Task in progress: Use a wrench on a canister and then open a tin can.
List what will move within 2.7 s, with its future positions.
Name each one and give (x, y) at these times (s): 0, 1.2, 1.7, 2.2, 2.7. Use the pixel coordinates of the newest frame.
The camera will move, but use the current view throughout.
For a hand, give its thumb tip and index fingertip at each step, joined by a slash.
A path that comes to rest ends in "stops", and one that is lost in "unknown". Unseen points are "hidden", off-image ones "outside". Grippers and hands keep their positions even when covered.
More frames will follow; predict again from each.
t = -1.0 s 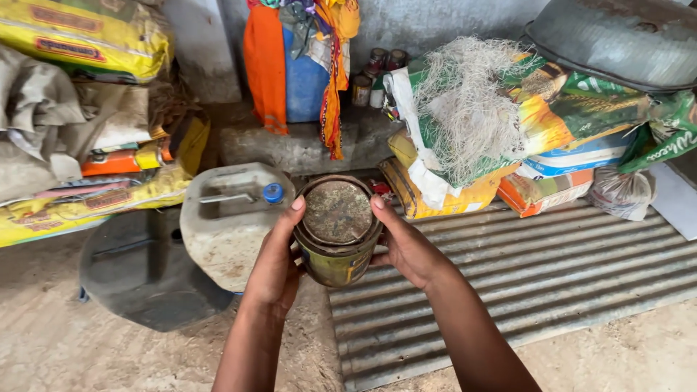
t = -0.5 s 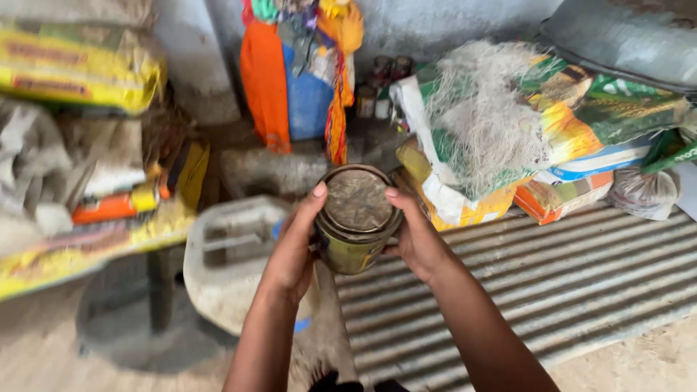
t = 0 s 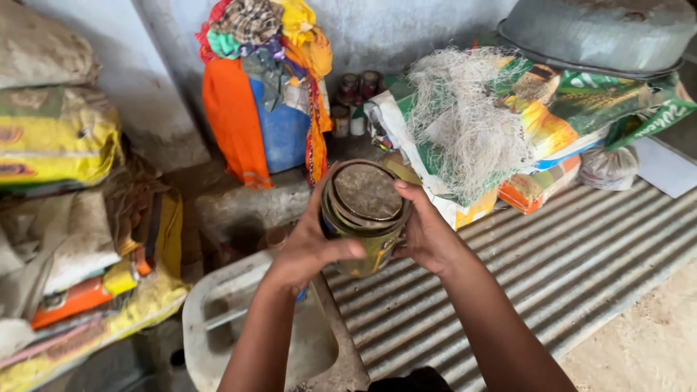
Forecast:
rusty olive-green tin can: (365, 216) (413, 87) (400, 59) (379, 20) (355, 54)
left hand: (365, 252)/(337, 169) (421, 108)/(393, 39) (409, 70)/(373, 14) (386, 35)/outside (364, 62)/(350, 23)
right hand: (401, 181)/(385, 182) (443, 61)/(407, 95) (422, 51)/(410, 63) (390, 15)/(385, 12) (364, 55)/(361, 52)

